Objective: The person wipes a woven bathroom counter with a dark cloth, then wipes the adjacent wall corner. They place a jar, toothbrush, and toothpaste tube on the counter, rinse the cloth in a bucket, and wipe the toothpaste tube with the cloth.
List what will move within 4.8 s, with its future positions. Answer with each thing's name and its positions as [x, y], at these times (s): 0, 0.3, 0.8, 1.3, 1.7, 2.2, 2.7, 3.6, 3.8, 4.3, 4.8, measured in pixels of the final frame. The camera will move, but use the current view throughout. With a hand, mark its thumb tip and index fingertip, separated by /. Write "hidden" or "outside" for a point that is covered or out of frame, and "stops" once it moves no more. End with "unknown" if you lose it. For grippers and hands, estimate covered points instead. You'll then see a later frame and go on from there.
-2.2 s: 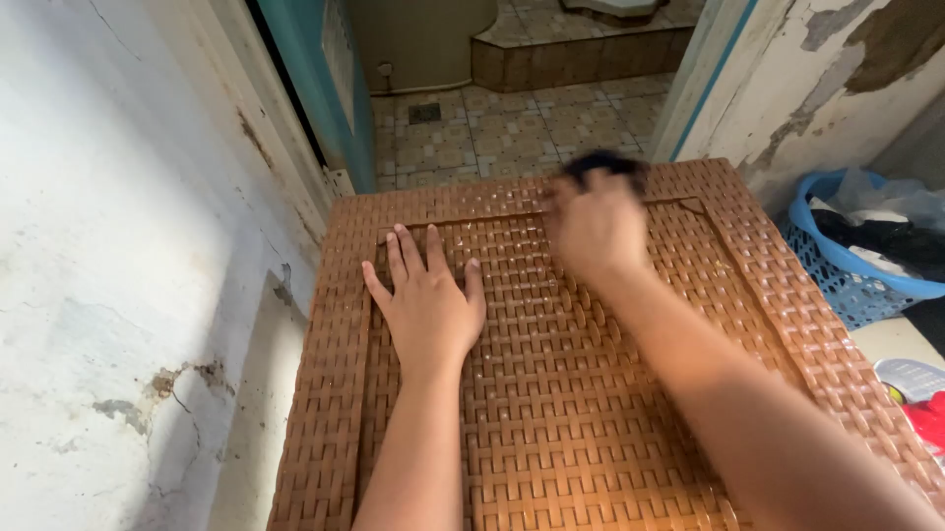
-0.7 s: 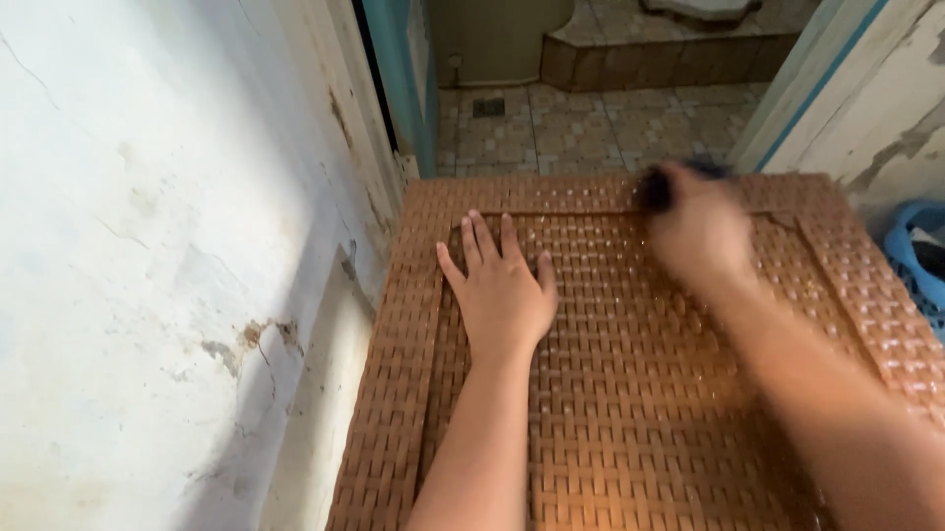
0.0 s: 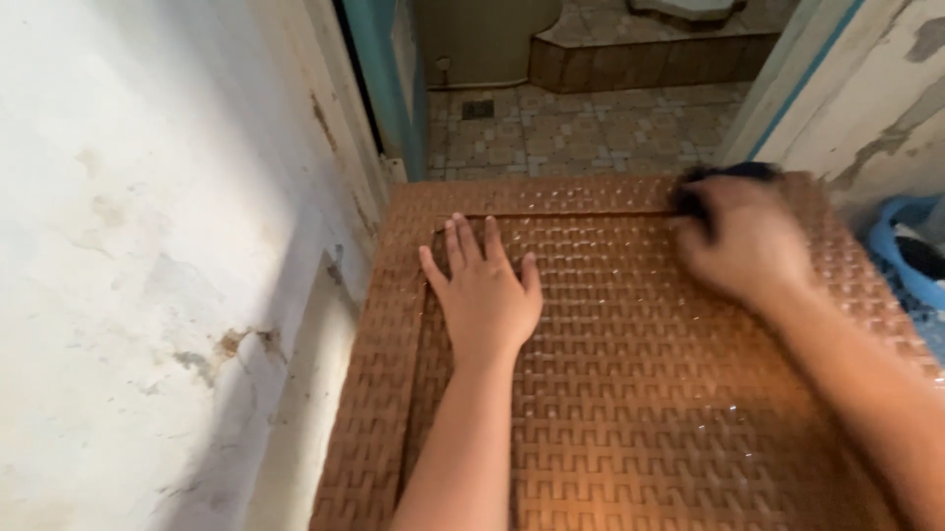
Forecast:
dark cloth: [716, 187] [725, 182] [687, 184] [713, 176] [800, 178] [774, 182] [687, 193] [797, 182] [640, 184] [790, 184] [593, 196]
right hand: [688, 229]/[697, 190] [733, 217]/[729, 198] [698, 222]/[690, 185] [688, 227]/[682, 205] [793, 185]/[821, 160] [773, 200]/[801, 175] [693, 230]/[695, 197] [797, 187]/[831, 172] [656, 220]/[665, 225] [790, 192]/[804, 160] [603, 203]/[616, 194]

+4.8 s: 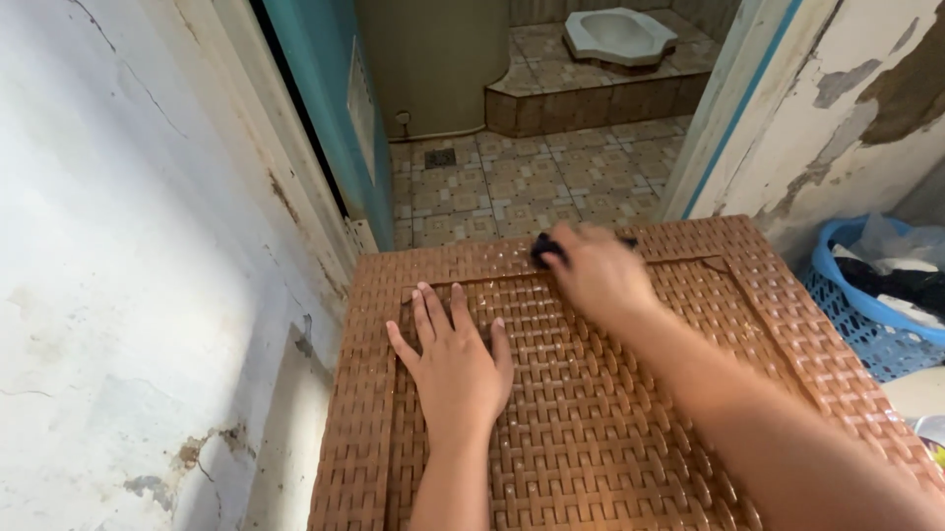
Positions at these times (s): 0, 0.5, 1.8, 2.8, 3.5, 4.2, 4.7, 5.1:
dark cloth: [552, 248] [578, 237] [688, 222] [498, 256] [517, 245] [583, 237] [645, 227] [606, 228]
right hand: [562, 255]/[573, 244] [599, 254]/[614, 251] [694, 236]/[706, 221] [513, 284]/[510, 254] [529, 267]/[523, 245] [594, 261]/[595, 242] [670, 267]/[687, 258] [636, 254]/[629, 229]

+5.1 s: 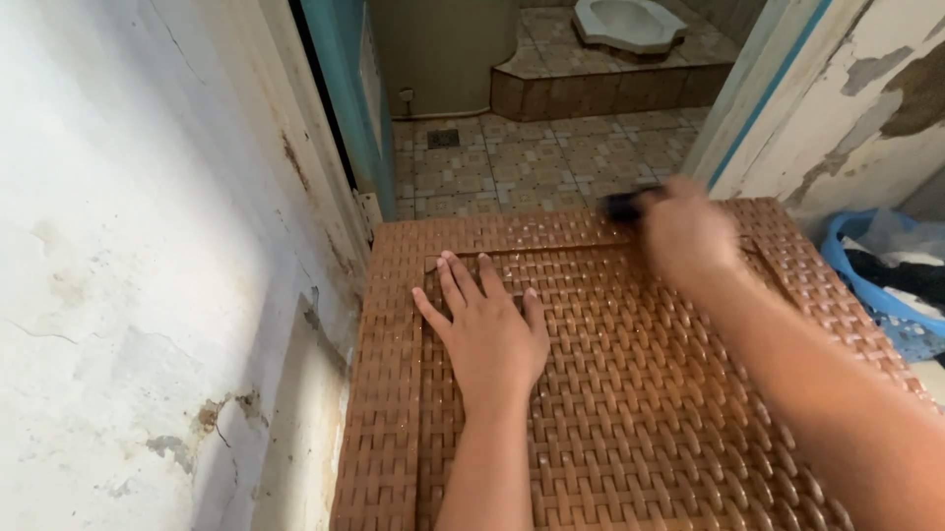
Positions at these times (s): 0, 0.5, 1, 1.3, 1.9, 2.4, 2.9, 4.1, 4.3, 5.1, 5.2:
dark cloth: [628, 205] [511, 212] [709, 202] [569, 215] [570, 220] [760, 212] [648, 216] [576, 226] [645, 217] [721, 199] [666, 203]
right hand: [658, 232]/[651, 207] [519, 238]/[512, 216] [716, 232]/[722, 218] [594, 241]/[585, 223] [600, 251]/[582, 221] [776, 237]/[770, 215] [658, 236]/[654, 221] [576, 248]/[582, 231] [655, 238]/[644, 219] [740, 224]/[748, 185] [684, 221]/[693, 190]

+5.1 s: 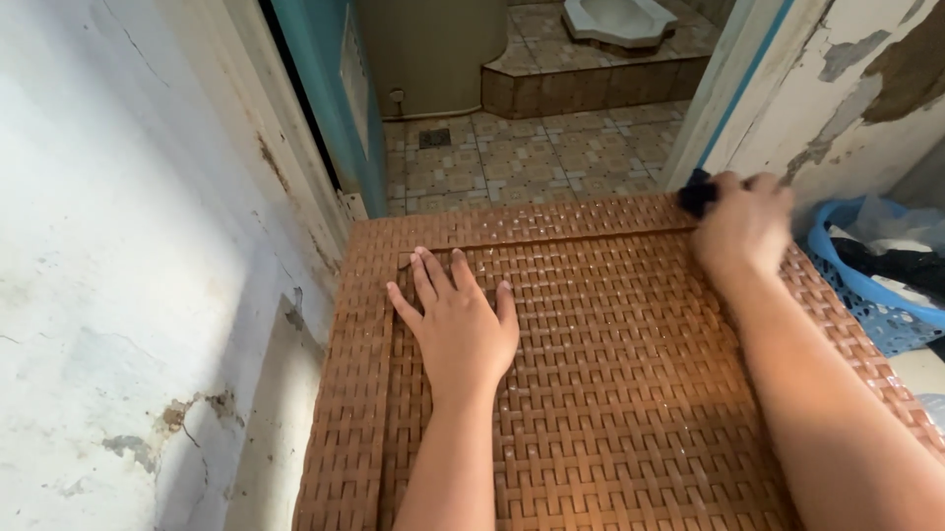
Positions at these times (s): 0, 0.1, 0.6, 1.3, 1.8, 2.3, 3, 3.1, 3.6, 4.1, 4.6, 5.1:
dark cloth: [700, 193] [645, 197] [685, 192] [687, 196] [610, 209] [539, 221] [543, 223] [611, 209] [516, 224] [546, 216] [650, 195] [576, 203]
right hand: [718, 218]/[726, 179] [663, 215]/[672, 184] [693, 220]/[690, 184] [693, 216]/[712, 185] [630, 228]/[623, 197] [564, 246]/[543, 217] [581, 245]/[566, 220] [635, 221]/[631, 198] [544, 238]/[526, 214] [567, 235]/[562, 202] [658, 191]/[656, 175] [588, 219]/[579, 207]

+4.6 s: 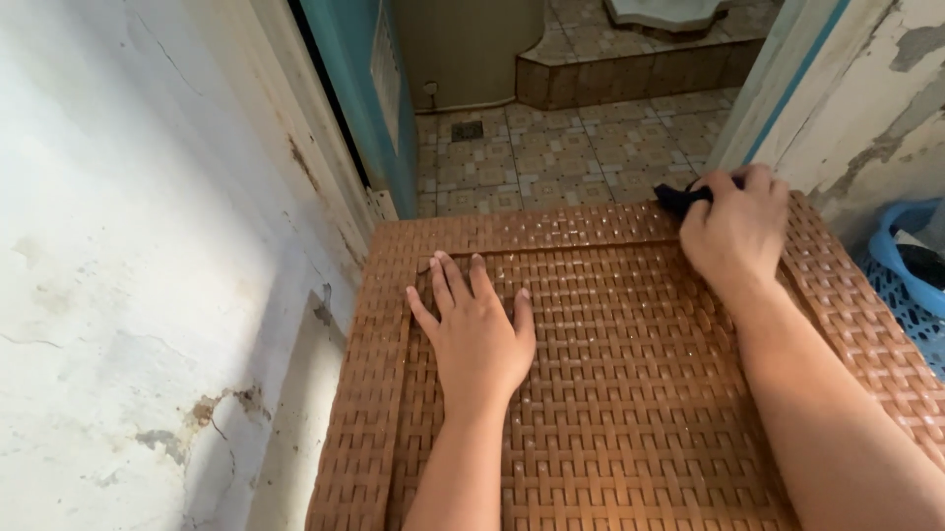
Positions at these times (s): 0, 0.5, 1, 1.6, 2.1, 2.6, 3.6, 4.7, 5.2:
dark cloth: [688, 198] [607, 206] [523, 230] [564, 210] [634, 214] [409, 251] [374, 308] [385, 272] [378, 282]
left hand: [515, 292]/[470, 260] [516, 293]/[471, 261] [515, 291]/[470, 258] [521, 294]/[472, 264] [518, 299]/[472, 264] [397, 357]/[357, 309] [371, 346]/[311, 303] [363, 334]/[318, 311] [308, 334]/[256, 279]
right hand: [697, 194]/[695, 177] [619, 223]/[610, 210] [531, 256]/[521, 227] [588, 238]/[578, 219] [651, 224]/[638, 197] [416, 287]/[394, 271] [414, 317]/[378, 292] [415, 287]/[390, 258] [414, 289]/[384, 263]

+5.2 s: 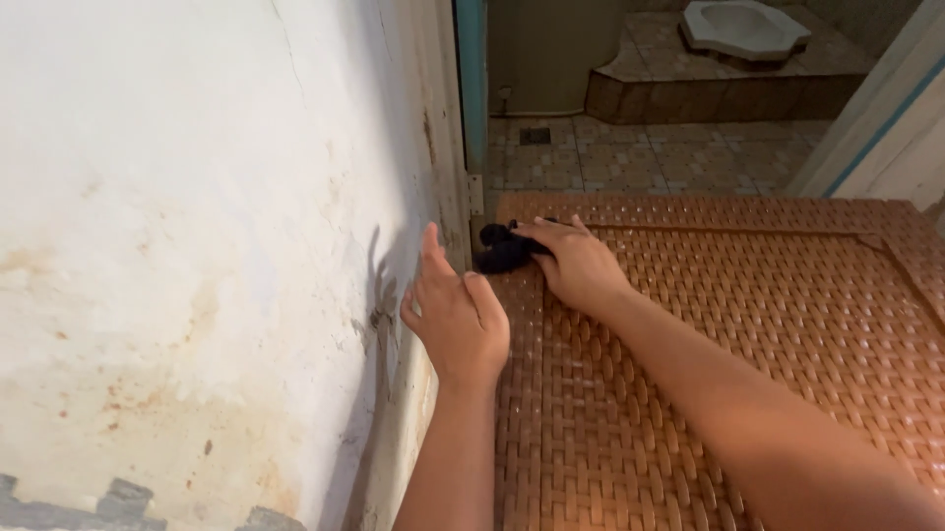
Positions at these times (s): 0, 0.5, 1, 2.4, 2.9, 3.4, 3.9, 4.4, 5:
dark cloth: [508, 248] [503, 309] [485, 360] [513, 380] [501, 401] [487, 345] [480, 367] [479, 430] [484, 464]
left hand: [469, 278]/[429, 227] [489, 328]/[451, 296] [474, 397]/[457, 388] [453, 383]/[464, 393] [377, 473]/[367, 412] [420, 522]/[407, 450] [457, 481]/[384, 427] [451, 483]/[410, 431] [447, 476]/[394, 426]
right hand: [541, 257]/[515, 231] [543, 315]/[519, 289] [512, 377]/[485, 353] [542, 417]/[520, 393] [504, 450]/[489, 422] [458, 370]/[448, 348] [477, 385]/[457, 357] [493, 480]/[464, 451] outside/[469, 497]

